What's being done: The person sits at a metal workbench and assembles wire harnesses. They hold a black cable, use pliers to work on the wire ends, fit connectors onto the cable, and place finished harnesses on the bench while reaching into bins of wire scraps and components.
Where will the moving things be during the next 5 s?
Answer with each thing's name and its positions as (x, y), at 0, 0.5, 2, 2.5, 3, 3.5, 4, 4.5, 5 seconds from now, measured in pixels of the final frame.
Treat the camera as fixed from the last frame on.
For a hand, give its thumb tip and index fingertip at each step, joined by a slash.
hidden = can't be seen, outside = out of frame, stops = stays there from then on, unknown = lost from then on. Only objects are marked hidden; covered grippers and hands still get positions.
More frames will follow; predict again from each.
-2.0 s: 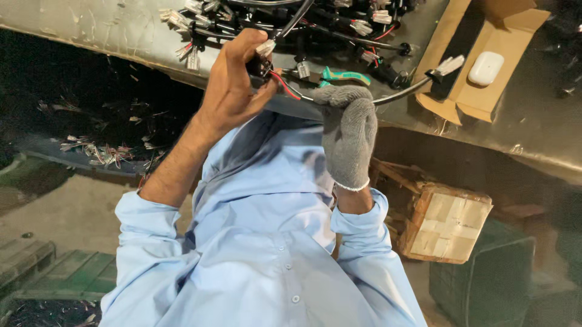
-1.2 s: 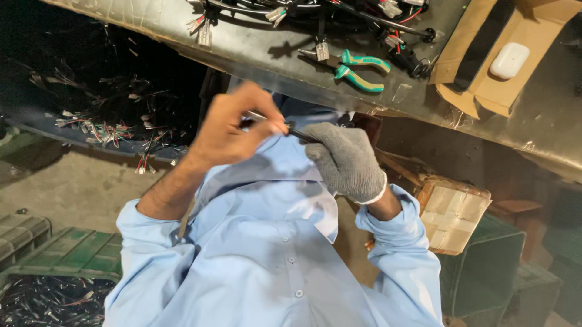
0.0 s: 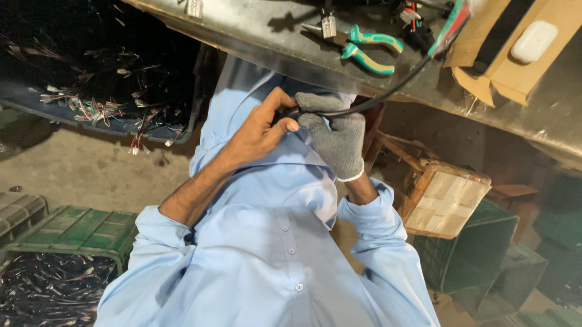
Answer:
green-handled pliers: (355, 45) (355, 45) (347, 111) (316, 123) (309, 129) (307, 125) (299, 112) (308, 119) (303, 120)
black cable harness with connectors: (387, 94) (382, 92) (360, 78) (360, 81) (334, 72) (336, 69) (327, 61) (348, 63) (317, 63)
left hand: (302, 121)/(297, 105) (307, 126)/(314, 114) (294, 130)/(292, 108) (292, 139)/(290, 117) (290, 121)/(282, 98) (289, 116)/(286, 96) (292, 104)/(282, 76) (292, 117)/(287, 99) (278, 115)/(262, 96)
right hand: (306, 119)/(306, 103) (312, 125)/(321, 114) (320, 102)/(314, 98) (308, 124)/(309, 105) (294, 136)/(308, 126) (292, 131)/(308, 126) (279, 114)/(293, 102) (289, 121)/(301, 102) (288, 124)/(296, 104)

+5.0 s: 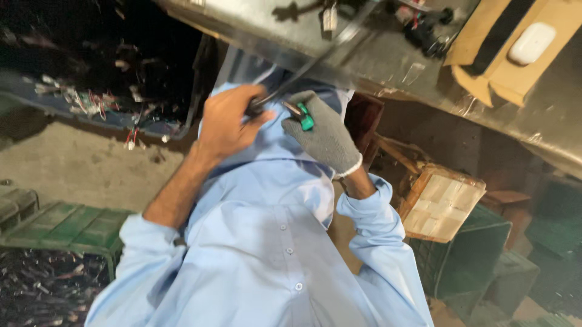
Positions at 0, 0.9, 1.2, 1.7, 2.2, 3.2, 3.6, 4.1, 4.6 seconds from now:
green-handled pliers: (303, 115) (360, 44) (380, 51) stops
black cable harness with connectors: hidden outside (369, 37) (296, 94) (296, 96) (351, 76) (355, 83) (349, 88) (354, 88)
left hand: (277, 111)/(262, 92) outside (312, 93)/(307, 82) (265, 97)/(256, 79) (275, 76)/(264, 70) (299, 109)/(297, 114) (296, 110)/(300, 98) (302, 117)/(304, 100) (297, 112)/(302, 94)
right hand: (287, 121)/(296, 101) (326, 43)/(359, 9) (349, 52)/(339, 37) (313, 110)/(311, 96) (310, 111)/(305, 99) (296, 115)/(294, 101) (288, 118)/(294, 107) (290, 111)/(293, 99) (306, 106)/(306, 96)

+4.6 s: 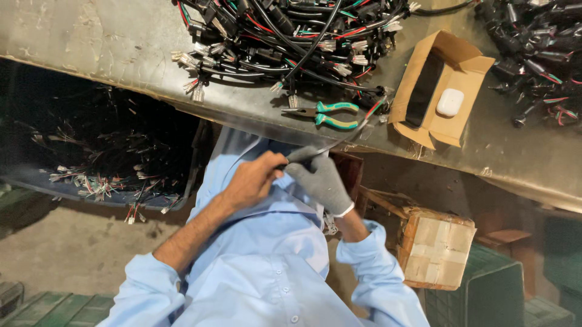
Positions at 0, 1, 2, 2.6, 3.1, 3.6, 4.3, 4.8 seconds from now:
green-handled pliers: (324, 115) (330, 150) (285, 168) (286, 180) (280, 172) (282, 168) (290, 164) (318, 114)
black cable harness with connectors: (327, 147) (313, 96) (314, 132) (306, 126) (296, 124) (309, 123) (272, 118) hidden
left hand: (282, 172)/(285, 156) (274, 152)/(258, 123) (271, 183)/(267, 166) (273, 177)/(261, 155) (267, 159)/(263, 142) (268, 167)/(264, 157) (229, 156)/(216, 143) (209, 97)/(178, 75)
right hand: (289, 165)/(289, 158) (309, 142)/(332, 133) (274, 174)/(272, 152) (273, 189)/(286, 181) (268, 181)/(277, 169) (264, 169)/(273, 154) (281, 170)/(284, 152) (293, 118)/(319, 96)

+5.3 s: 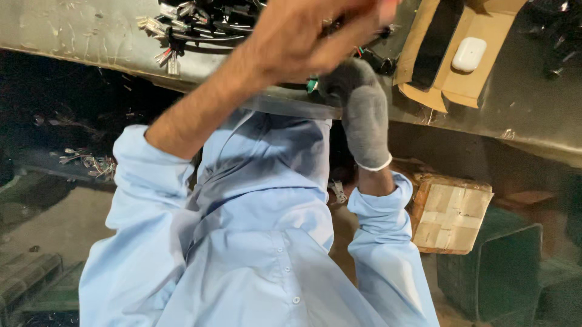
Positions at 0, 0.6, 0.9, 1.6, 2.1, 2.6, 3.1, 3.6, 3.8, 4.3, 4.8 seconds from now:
green-handled pliers: (315, 85) (315, 85) (315, 85) (315, 85) (315, 85) (315, 85) (315, 85) (318, 118) (303, 144) (292, 147) (289, 151)
black cable harness with connectors: hidden (315, 111) (285, 144) (316, 109) (357, 151) (350, 112) (342, 108) (321, 95) (320, 103) (335, 107) (315, 100)
left hand: (359, 31)/(357, 23) (280, 148)/(276, 110) (256, 132)/(240, 125) (262, 151)/(248, 106) (280, 150)/(274, 138) (286, 149)/(290, 136) (284, 151)/(283, 139) (274, 143)/(268, 122) (278, 151)/(270, 129) (274, 155)/(273, 141) (273, 145)/(265, 124)
right hand: (360, 85)/(337, 77) (312, 129)/(312, 124) (292, 158)/(291, 143) (299, 133)/(295, 136) (289, 149)/(286, 134) (286, 153)/(293, 142) (285, 142)/(288, 139) (312, 112)/(323, 86) (292, 146)/(298, 135) (287, 146)/(284, 132) (278, 159)/(291, 152)

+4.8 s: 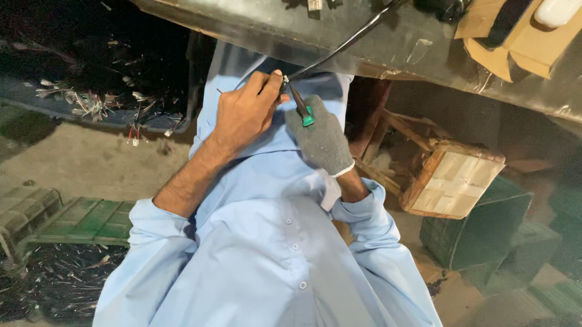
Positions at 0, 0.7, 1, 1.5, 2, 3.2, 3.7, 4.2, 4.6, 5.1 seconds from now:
green-handled pliers: (304, 109) (307, 105) (301, 101) (309, 107) (300, 105) (349, 13) (364, 23) stops
black cable harness with connectors: (342, 47) (350, 47) (347, 45) (364, 69) (324, 41) hidden hidden hidden hidden hidden
black cable harness with connectors: hidden hidden hidden hidden hidden hidden (323, 62) (299, 86) (321, 52) (354, 72)
left hand: (286, 100)/(279, 73) (289, 98)/(282, 71) (290, 96)/(282, 66) (288, 104)/(288, 90) (262, 95)/(244, 77) unknown
right hand: (290, 116)/(304, 107) (291, 112)/(306, 94) (286, 107)/(302, 93) (287, 104)/(298, 87) (287, 114)/(293, 89) (323, 17)/outside (355, 62)/(351, 49) (303, 103)/(305, 81) (309, 80)/(302, 78) (288, 99)/(288, 83)

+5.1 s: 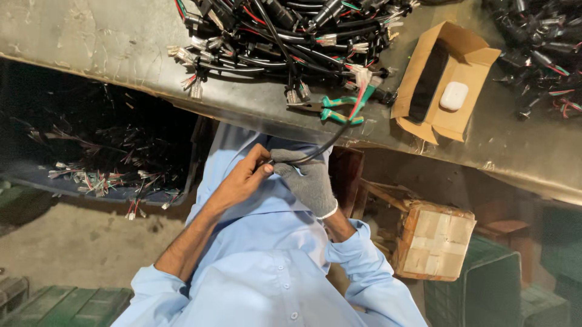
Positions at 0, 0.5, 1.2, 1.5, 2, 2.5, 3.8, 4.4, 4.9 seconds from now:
green-handled pliers: (328, 109) (328, 109) (328, 109) (323, 146) (294, 164) (288, 168) (287, 167) (325, 107) (325, 106)
black cable harness with connectors: (328, 144) (335, 147) (323, 128) (317, 120) (321, 127) (310, 121) (318, 122) hidden hidden
left hand: (279, 163)/(277, 158) (290, 173)/(294, 165) (281, 158)/(284, 145) (278, 162)/(273, 138) (276, 172)/(273, 157) (277, 162)/(265, 143) (281, 158)/(269, 139) (181, 112)/(132, 91) unknown
right hand: (277, 166)/(277, 154) (291, 172)/(293, 167) (294, 155)/(296, 142) (316, 144)/(326, 131) (282, 167)/(281, 144) (276, 176)/(288, 167) (271, 174)/(275, 162) (305, 118)/(328, 90) (302, 112)/(325, 87)

